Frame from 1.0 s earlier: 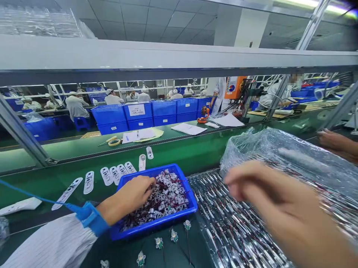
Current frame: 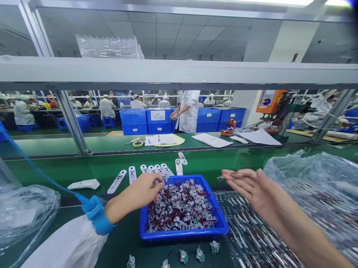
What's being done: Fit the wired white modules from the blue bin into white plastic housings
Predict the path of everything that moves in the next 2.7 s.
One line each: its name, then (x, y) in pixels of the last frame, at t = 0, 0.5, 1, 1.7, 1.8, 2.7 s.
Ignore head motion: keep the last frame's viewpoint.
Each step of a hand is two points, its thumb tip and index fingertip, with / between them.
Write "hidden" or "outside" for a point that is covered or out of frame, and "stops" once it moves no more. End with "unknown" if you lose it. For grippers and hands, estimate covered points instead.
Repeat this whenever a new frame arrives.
wired white module: (165, 177) (154, 184) (154, 185) (155, 183) (158, 186) (159, 181)
thin metal probe with wires: (223, 178) (198, 182) (174, 186) (171, 188) (169, 189) hidden
left hand: (166, 182)/(164, 190) (159, 187)/(160, 200) (157, 194)/(159, 191) (156, 184)/(160, 180) (158, 190)/(160, 186) (151, 181)/(160, 183)
right hand: (249, 167)/(236, 174) (161, 173)/(160, 184) (159, 181)/(162, 196) (157, 180)/(159, 193) (153, 184)/(154, 184) (162, 180)/(153, 177)

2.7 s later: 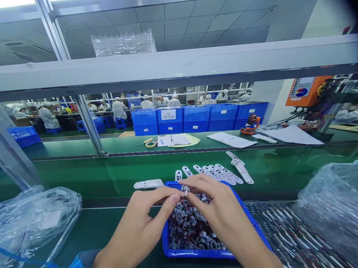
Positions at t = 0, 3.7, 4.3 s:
white plastic housing: (149, 184) hidden (170, 227)
wired white module: (185, 191) (177, 204) (177, 206)
right hand: (187, 190)/(176, 185) (183, 196)/(180, 199) (185, 206)/(179, 211)

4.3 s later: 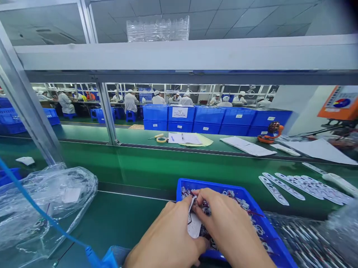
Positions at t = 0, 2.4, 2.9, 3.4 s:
white plastic housing: (194, 221) (233, 178) stops
left hand: (209, 243)/(205, 210) (221, 201)/(231, 199) (207, 209)/(221, 214) (205, 214)/(213, 216)

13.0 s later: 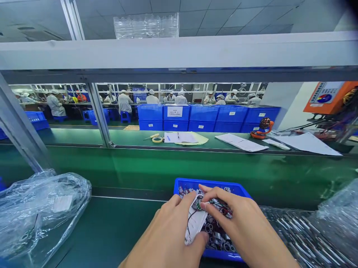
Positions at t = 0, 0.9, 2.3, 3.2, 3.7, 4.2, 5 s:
white plastic housing: (195, 221) (200, 233) (177, 164) (264, 171) stops
wired white module: (199, 203) (196, 210) hidden hidden hidden hidden hidden
wired white module: hidden hidden hidden hidden hidden (201, 191) (240, 198)
thin metal probe with wires: hidden hidden hidden hidden hidden (263, 172) (265, 203)
left hand: (201, 235)/(195, 194) (203, 246)/(206, 211) (167, 168)/(162, 165) (197, 183)/(196, 180) (200, 194)/(197, 189) (207, 192)/(201, 189) (244, 199)/(250, 194)
right hand: (204, 201)/(199, 208) (204, 209)/(199, 216) (302, 236)/(292, 233) (309, 233)/(302, 236) outside/(350, 206) (268, 177)/(264, 191) (242, 201)/(238, 197)

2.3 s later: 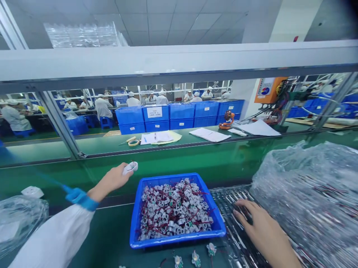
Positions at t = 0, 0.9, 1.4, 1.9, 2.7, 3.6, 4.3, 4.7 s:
white plastic housing: (130, 168) (190, 163) stops
white plastic housing: (32, 192) (32, 192) (32, 192) (32, 192) (32, 192) (32, 192) (118, 184) (127, 178)
wired white module: hidden hidden hidden (160, 189) (161, 190) (151, 181) (170, 181) (163, 182)
thin metal probe with wires: hidden hidden hidden (175, 166) (181, 190) hidden (175, 187) (172, 184)
left hand: (132, 172)/(129, 170) (157, 182)/(157, 179) (161, 191)/(159, 187) (165, 188)/(161, 187) (160, 191)/(165, 185) (148, 191)/(150, 184) (123, 182)/(123, 177) (134, 182)/(135, 172)
right hand: (238, 208)/(235, 207) (240, 204)/(239, 208) (247, 184)/(247, 178) (175, 169)/(177, 180) (166, 192)/(163, 189) (154, 183)/(152, 168) (168, 178)/(165, 179) (163, 178)/(158, 176)

